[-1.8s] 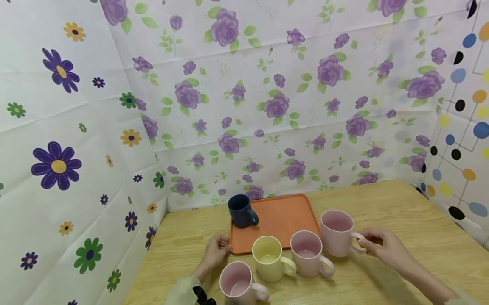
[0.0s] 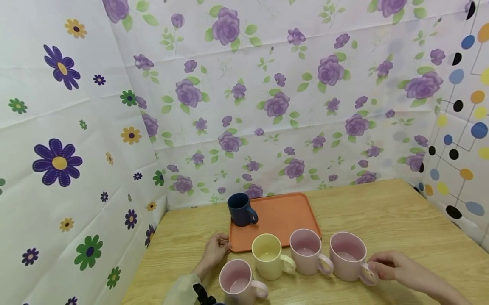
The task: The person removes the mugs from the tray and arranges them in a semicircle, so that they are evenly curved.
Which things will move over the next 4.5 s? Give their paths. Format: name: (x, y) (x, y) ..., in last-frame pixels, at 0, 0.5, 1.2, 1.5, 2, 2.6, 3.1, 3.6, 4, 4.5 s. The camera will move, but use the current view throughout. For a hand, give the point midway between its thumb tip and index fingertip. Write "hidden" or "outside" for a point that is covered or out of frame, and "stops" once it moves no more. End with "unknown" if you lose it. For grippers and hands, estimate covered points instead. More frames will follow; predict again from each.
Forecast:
pink mug: (348, 257) (340, 243) stops
dark blue mug: (241, 209) (241, 209) (241, 209) (241, 209) (241, 209) (241, 209) (241, 209) (240, 209) (246, 214) (250, 217)
right hand: (363, 261) (354, 236) (313, 226) (302, 225) (278, 224) (253, 217) (244, 214) (243, 208) (246, 215) (251, 213)

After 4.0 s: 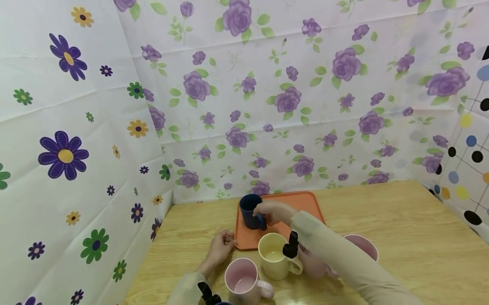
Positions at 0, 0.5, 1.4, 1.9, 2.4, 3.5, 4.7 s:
dark blue mug: (252, 212) (256, 214) (261, 210) (265, 212) (270, 215) (301, 239) hidden
right hand: (252, 213) (257, 211) (267, 212) (274, 216) (281, 222) (317, 248) unknown

